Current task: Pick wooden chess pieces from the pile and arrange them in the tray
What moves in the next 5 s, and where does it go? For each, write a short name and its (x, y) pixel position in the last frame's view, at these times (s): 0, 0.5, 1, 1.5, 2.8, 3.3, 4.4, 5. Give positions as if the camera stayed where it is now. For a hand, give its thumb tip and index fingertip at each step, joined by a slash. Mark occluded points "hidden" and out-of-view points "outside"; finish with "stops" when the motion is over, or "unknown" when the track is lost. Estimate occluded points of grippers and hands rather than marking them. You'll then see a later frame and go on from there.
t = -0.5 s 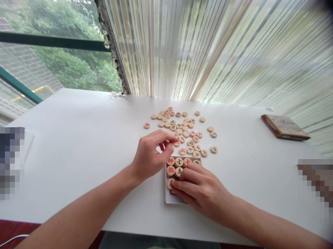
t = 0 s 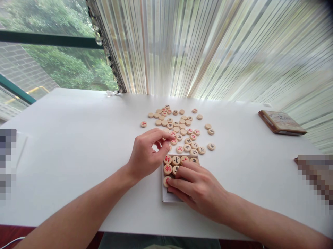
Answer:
left hand: (167, 141)/(175, 142) (165, 138)/(171, 138) (164, 136)/(169, 134) (166, 137)/(169, 136) (152, 123)/(154, 121) (160, 135)/(164, 133) (166, 119)/(164, 121) (169, 133)/(169, 134)
right hand: (169, 184)/(167, 185) (212, 142)/(211, 144) (216, 130)/(214, 135) (212, 132)/(211, 137) (210, 135)/(210, 141) (206, 138)/(204, 141) (182, 131)/(181, 134) (184, 130)/(180, 132)

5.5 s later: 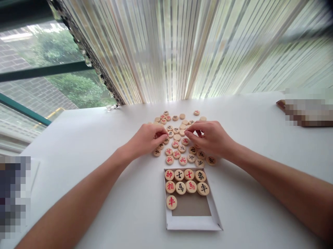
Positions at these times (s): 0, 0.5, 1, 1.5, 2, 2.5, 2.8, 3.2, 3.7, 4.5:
left hand: (167, 137)/(169, 140) (158, 129)/(160, 129) (162, 135)/(166, 136) (167, 138)/(166, 138) (165, 132)/(167, 134) (157, 127)/(160, 128) (158, 132)/(159, 131) (159, 133)/(161, 132) (158, 127)/(161, 130) (158, 130)/(165, 129)
right hand: (187, 133)/(186, 138) (188, 131)/(184, 133) (186, 138)/(181, 136) (183, 138)/(189, 143) (188, 132)/(192, 138) (194, 125)/(189, 126) (193, 126)/(191, 125) (191, 132)/(189, 131) (193, 127)/(198, 135) (210, 132)/(212, 130)

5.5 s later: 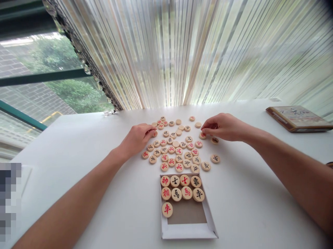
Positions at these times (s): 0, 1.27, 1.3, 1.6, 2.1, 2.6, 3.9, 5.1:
wooden chess piece with red character: (198, 125) (201, 128) (201, 128) (200, 129) (200, 130) stops
left hand: (155, 131)/(157, 133) (146, 128)/(149, 129) (146, 128)/(149, 129) (146, 128)/(147, 130) (149, 132)/(148, 131) (154, 124)/(148, 123) (194, 201)/(191, 188) (191, 192)/(194, 171)
right hand: (203, 130)/(203, 133) (202, 125)/(199, 128) (202, 125)/(199, 128) (202, 126)/(200, 129) (201, 126)/(200, 129) (203, 119)/(199, 121) (183, 201)/(187, 189) (192, 188)/(186, 181)

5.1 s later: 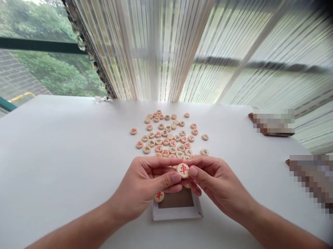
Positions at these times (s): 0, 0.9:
wooden chess piece with red chariot character: (183, 170) (190, 178)
left hand: (187, 174)/(189, 157) (185, 186)/(197, 171)
right hand: (187, 172)/(181, 167) (180, 189)/(186, 180)

